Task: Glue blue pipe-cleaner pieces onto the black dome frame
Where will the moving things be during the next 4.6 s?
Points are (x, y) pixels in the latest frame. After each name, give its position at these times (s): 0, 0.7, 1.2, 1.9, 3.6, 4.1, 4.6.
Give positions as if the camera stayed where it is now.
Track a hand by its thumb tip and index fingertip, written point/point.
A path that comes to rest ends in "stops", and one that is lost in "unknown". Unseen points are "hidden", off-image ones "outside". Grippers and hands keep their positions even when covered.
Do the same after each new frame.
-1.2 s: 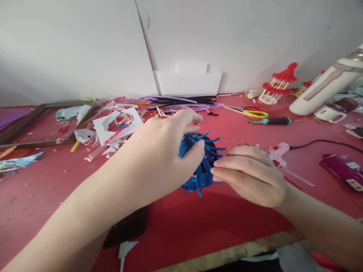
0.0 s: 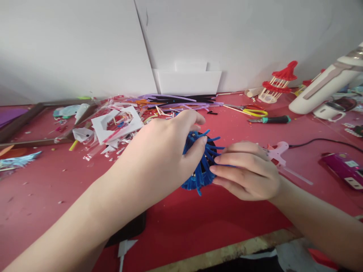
left hand: (199, 138)/(202, 127) (199, 141)/(203, 127) (201, 128)/(200, 130) (197, 129)/(200, 130) (193, 137)/(198, 131) (193, 134)/(198, 132) (192, 126)/(195, 127)
right hand: (216, 178)/(213, 171) (218, 170)/(213, 173) (222, 169)/(212, 173) (223, 167)/(212, 171) (281, 150)/(267, 143) unknown

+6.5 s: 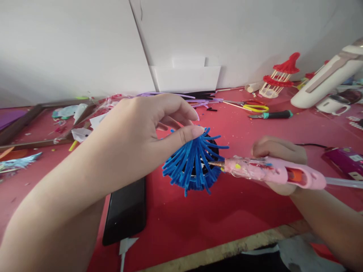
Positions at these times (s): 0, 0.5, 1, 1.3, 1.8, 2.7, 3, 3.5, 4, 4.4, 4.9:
pink hot glue gun: hidden (275, 175) (306, 148) (267, 153) (274, 144) stops
short blue pipe-cleaner piece: hidden hidden hidden hidden hidden (239, 93) (240, 104) (236, 116) (220, 135) (223, 125) (216, 146)
left hand: (199, 128)/(191, 127) (199, 130)/(191, 126) (198, 133)/(193, 126) (200, 147)/(200, 129) (204, 142)/(203, 124) (211, 115)/(208, 120) (216, 113)/(214, 121) (197, 111)/(207, 124) (186, 117)/(202, 135) (188, 115)/(200, 128) (205, 149)/(196, 128)

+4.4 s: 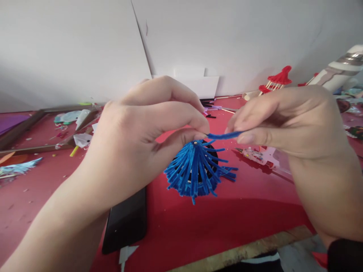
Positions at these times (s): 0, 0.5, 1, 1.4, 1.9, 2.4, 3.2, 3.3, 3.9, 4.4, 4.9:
short blue pipe-cleaner piece: (224, 136) (217, 153) (215, 163) (211, 163) (210, 165) (209, 167) (207, 164) (208, 164) hidden hidden hidden
left hand: (193, 126)/(203, 138) (206, 156)/(197, 136) (204, 152)/(204, 137) (204, 147)/(208, 129) (207, 149)/(209, 131) (207, 153)/(209, 130) (204, 144)/(208, 133) (203, 144)/(208, 133) (201, 144)/(208, 134) (202, 144)/(209, 134) (211, 151)/(205, 134)
right hand: (235, 141)/(244, 137) (229, 163)/(232, 164) (226, 176)/(231, 185) (224, 177)/(225, 188) (227, 180)/(219, 183) (224, 181)/(215, 185) (224, 180)/(216, 186) (224, 181)/(216, 184) (215, 179)/(209, 161) (213, 184)/(207, 162) (247, 149)/(236, 134)

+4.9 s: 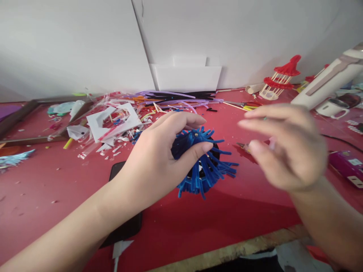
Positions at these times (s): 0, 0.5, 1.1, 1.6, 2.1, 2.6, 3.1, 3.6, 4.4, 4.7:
black dome frame covered with blue pipe cleaners: (199, 162) (195, 163) (196, 167) (195, 169) (194, 169) (194, 169) stops
pink hot glue gun: (261, 149) (267, 155) (286, 188) (277, 192) (279, 194) (285, 202) (291, 210) (280, 161) (275, 152) (275, 152)
left hand: (210, 145)/(204, 126) (200, 133)/(205, 125) (200, 145)/(209, 134) (202, 143)/(207, 137) (202, 142)/(208, 138) (203, 144)/(208, 138) (200, 143)/(207, 137) (201, 140)/(207, 132) (200, 136)/(206, 129) (212, 154)/(212, 129)
right hand: (250, 143)/(239, 126) (276, 145)/(260, 146) (276, 166)/(266, 168) (270, 168)/(260, 167) (268, 165)/(268, 174) (279, 169)/(277, 181) (302, 198)/(285, 187) (297, 166)/(281, 155) (237, 157)/(237, 162) (248, 135)/(245, 134)

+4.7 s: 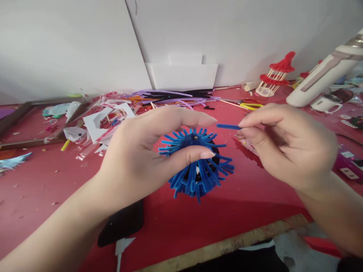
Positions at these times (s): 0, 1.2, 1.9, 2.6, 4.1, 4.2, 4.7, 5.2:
black dome frame covered with blue pipe cleaners: (194, 165) (194, 165) (194, 165) (198, 163) (200, 163) stops
short blue pipe-cleaner piece: (230, 127) (205, 148) (215, 154) (211, 158) stops
left hand: (208, 150)/(208, 126) (192, 138)/(198, 148) (188, 126)/(196, 106) (202, 143)/(201, 120) (202, 147)/(204, 126) (203, 147)/(205, 126) (199, 146)/(207, 125) (197, 143)/(208, 130)
right hand: (243, 130)/(239, 130) (222, 152)/(220, 168) (232, 167)/(237, 177) (227, 177)/(224, 181) (228, 176)/(222, 170) (227, 174)/(219, 171) (226, 173)/(221, 175) (224, 175)/(221, 178)

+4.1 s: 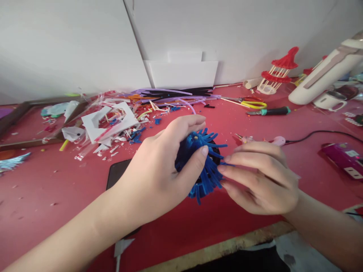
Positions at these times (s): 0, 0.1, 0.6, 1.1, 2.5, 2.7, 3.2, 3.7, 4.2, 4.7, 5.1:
black dome frame covered with blue pipe cleaners: (200, 164) (200, 164) (201, 164) (201, 164) (202, 162) (201, 164) (198, 165) (198, 165) (190, 162) stops
left hand: (202, 148)/(203, 126) (202, 147)/(205, 126) (199, 147)/(206, 124) (196, 143)/(208, 129) (203, 155)/(210, 130) (199, 142)/(203, 124) (192, 134)/(202, 132) (201, 139)/(210, 128) (185, 119)/(196, 111) (147, 88)/(158, 115) (162, 107)/(171, 112)
right hand: (229, 177)/(223, 171) (227, 175)/(219, 172) (226, 174)/(221, 176) (224, 175)/(222, 179) (230, 183)/(224, 180) (244, 170)/(237, 162) (252, 148)/(249, 138) (246, 147)/(242, 142) (245, 144)/(241, 140) (214, 112)/(211, 114) (194, 111)/(195, 107)

